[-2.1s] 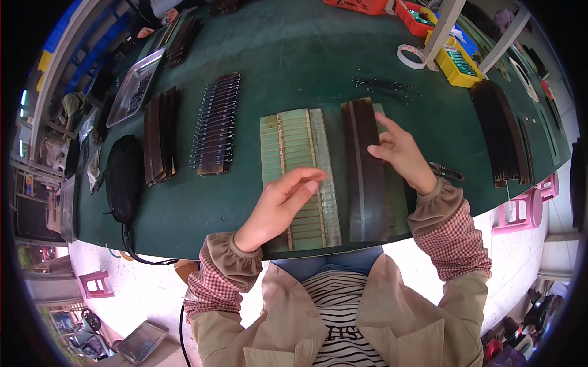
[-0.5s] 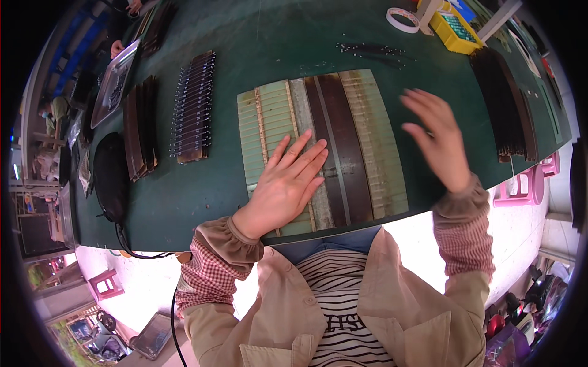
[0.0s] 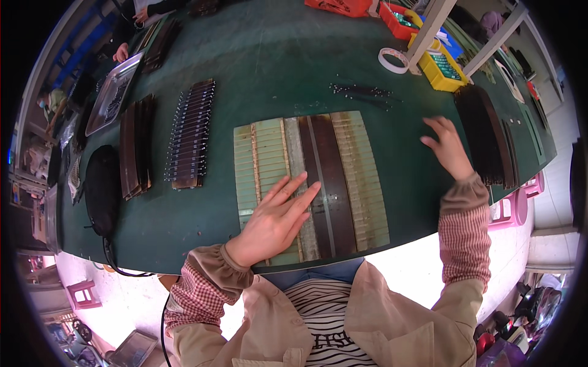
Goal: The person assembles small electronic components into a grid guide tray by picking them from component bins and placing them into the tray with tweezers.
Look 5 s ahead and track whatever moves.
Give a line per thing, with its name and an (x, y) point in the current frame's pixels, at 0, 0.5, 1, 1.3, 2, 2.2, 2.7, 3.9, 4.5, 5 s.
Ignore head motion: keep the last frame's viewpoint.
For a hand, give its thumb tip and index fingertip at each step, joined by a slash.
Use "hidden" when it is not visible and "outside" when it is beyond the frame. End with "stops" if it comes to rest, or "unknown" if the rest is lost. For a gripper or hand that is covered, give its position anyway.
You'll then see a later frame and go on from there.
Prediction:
bundle of short black wires: (363, 94) (353, 90) (363, 84) (405, 65) (387, 98) (356, 135) (342, 200) (361, 218) (351, 223) (341, 228)
left hand: (304, 216)/(319, 186) (308, 222)/(319, 187) (308, 217)/(314, 184) (306, 217)/(310, 183) (297, 207)/(299, 182) (290, 194)/(289, 182) (296, 221)/(296, 221) (303, 266)/(309, 245) (293, 245)/(295, 238) (304, 260)/(311, 241)
right hand: (424, 141)/(424, 118) (359, 99)/(360, 86) (366, 89)/(366, 83) (398, 67)/(393, 65) (385, 93)/(375, 90) (352, 136)/(344, 137) (336, 212)/(337, 210) (357, 231)/(362, 221) (347, 236)/(347, 225) (344, 236)/(346, 225)

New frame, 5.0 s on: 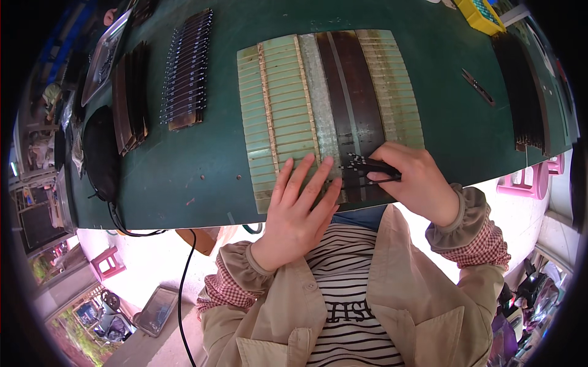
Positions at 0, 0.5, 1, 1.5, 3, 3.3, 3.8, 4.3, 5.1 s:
bundle of short black wires: (372, 167) (386, 168) (386, 149) (374, 159) (372, 148) (391, 141) (376, 138) (359, 144) (376, 129)
left hand: (326, 205)/(334, 182) (343, 193)/(341, 183) (304, 188)/(310, 177) (327, 198)/(334, 174) (317, 185)/(326, 167) (322, 189)/(329, 164) (306, 169)/(310, 160) (318, 177)/(323, 159) (311, 159)/(311, 151)
right hand: (374, 177)/(376, 163) (375, 186)/(379, 170) (381, 167)/(384, 154) (377, 165)/(381, 152) (367, 160)/(371, 146) (382, 153)/(385, 140) (372, 152)/(370, 139) (357, 154)/(358, 141) (370, 144)/(369, 132)

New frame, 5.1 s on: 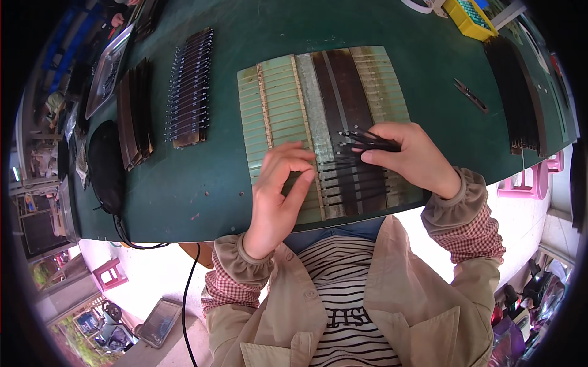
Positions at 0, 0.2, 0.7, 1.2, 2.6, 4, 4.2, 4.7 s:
bundle of short black wires: (371, 143) (368, 142) (359, 148) (368, 135) (353, 145) (362, 125) (366, 119) (354, 126)
left hand: (309, 175)/(309, 167) (299, 176)/(301, 167) (320, 186)/(326, 162) (312, 167)/(314, 158) (326, 165)/(326, 148) (316, 154)/(317, 144) (301, 149)/(303, 140) (312, 161)/(323, 140)
right hand: (365, 158)/(364, 147) (363, 156)/(363, 146) (362, 156)/(370, 145) (361, 152)/(360, 142) (354, 158)/(352, 151) (356, 141)/(357, 133) (360, 132)/(360, 123) (357, 133)/(358, 125)

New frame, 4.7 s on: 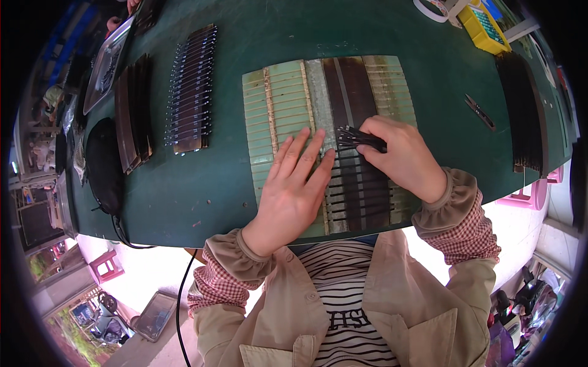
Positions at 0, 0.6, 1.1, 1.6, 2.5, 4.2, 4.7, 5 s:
bundle of short black wires: (362, 139) (373, 128) (363, 129) (370, 127) (377, 119) (367, 119) stops
left hand: (318, 174)/(330, 153) (315, 158)/(317, 148) (311, 162)/(317, 146) (325, 157)/(330, 141) (300, 150)/(305, 140) (304, 144)/(310, 131) (299, 142)/(305, 131) (302, 144)/(309, 128)
right hand: (365, 148)/(366, 139) (365, 145)/(362, 135) (362, 139)/(360, 129) (376, 143)/(375, 134) (372, 131)/(369, 123) (364, 124)/(360, 114) stops

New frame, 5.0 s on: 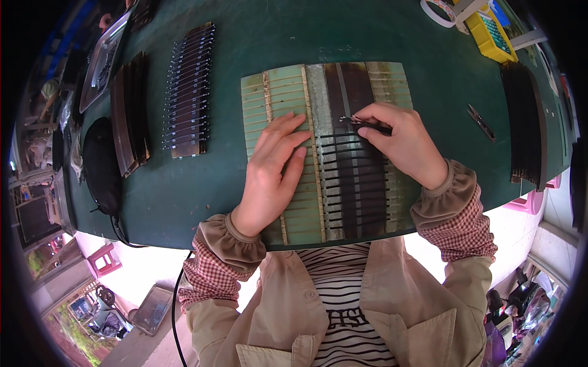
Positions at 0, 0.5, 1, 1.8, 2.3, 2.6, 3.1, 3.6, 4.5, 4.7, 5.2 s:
bundle of short black wires: (368, 126) (389, 111) (376, 109) (362, 118) (360, 121) (364, 114) (371, 102) (371, 102) (356, 110) (358, 102) (373, 93)
left hand: (302, 151)/(310, 135) (317, 155)/(321, 133) (305, 138)/(310, 130) (307, 144)/(318, 125) (329, 138)/(333, 125) (321, 135)/(321, 127) (298, 131)/(303, 122) (298, 131)/(302, 122) (321, 120)/(327, 110) (329, 116)/(329, 111) (303, 118)/(307, 112)
right hand: (365, 131)/(361, 117) (379, 116)/(378, 109) (364, 121)/(362, 115) (359, 124)/(360, 114) (361, 131)/(361, 128) (362, 126)/(360, 122) (359, 113)/(357, 107) (359, 112)/(357, 106) (361, 115)/(356, 113) (353, 116)/(350, 116) (359, 104)/(356, 97)

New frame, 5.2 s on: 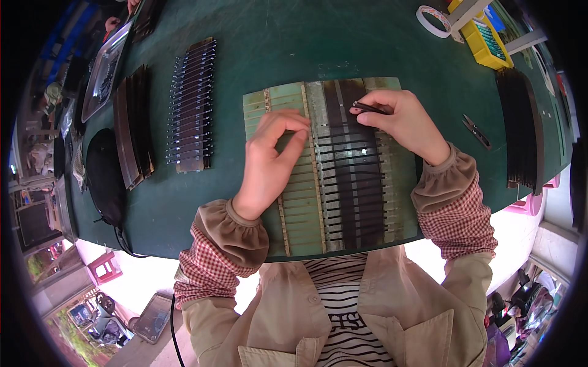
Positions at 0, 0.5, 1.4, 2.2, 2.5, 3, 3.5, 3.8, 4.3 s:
bundle of short black wires: (369, 108) (358, 113) (348, 118) (359, 109) (374, 94) (361, 98) (365, 96) (361, 100) (342, 116)
left hand: (303, 134)/(307, 128) (298, 140)/(304, 127) (330, 136)/(330, 132) (311, 139)/(316, 121) (311, 141)/(315, 118) (314, 123)/(314, 115) (295, 126)/(298, 114) (313, 133)/(321, 111) (328, 119)/(329, 116)
right hand: (357, 119)/(354, 113) (349, 124)/(345, 112) (354, 127)/(349, 123) (353, 116)/(349, 106) (370, 101)/(365, 92) (356, 108)/(352, 107) (354, 107)/(352, 102) (352, 107)/(354, 101) (349, 118)/(343, 118)

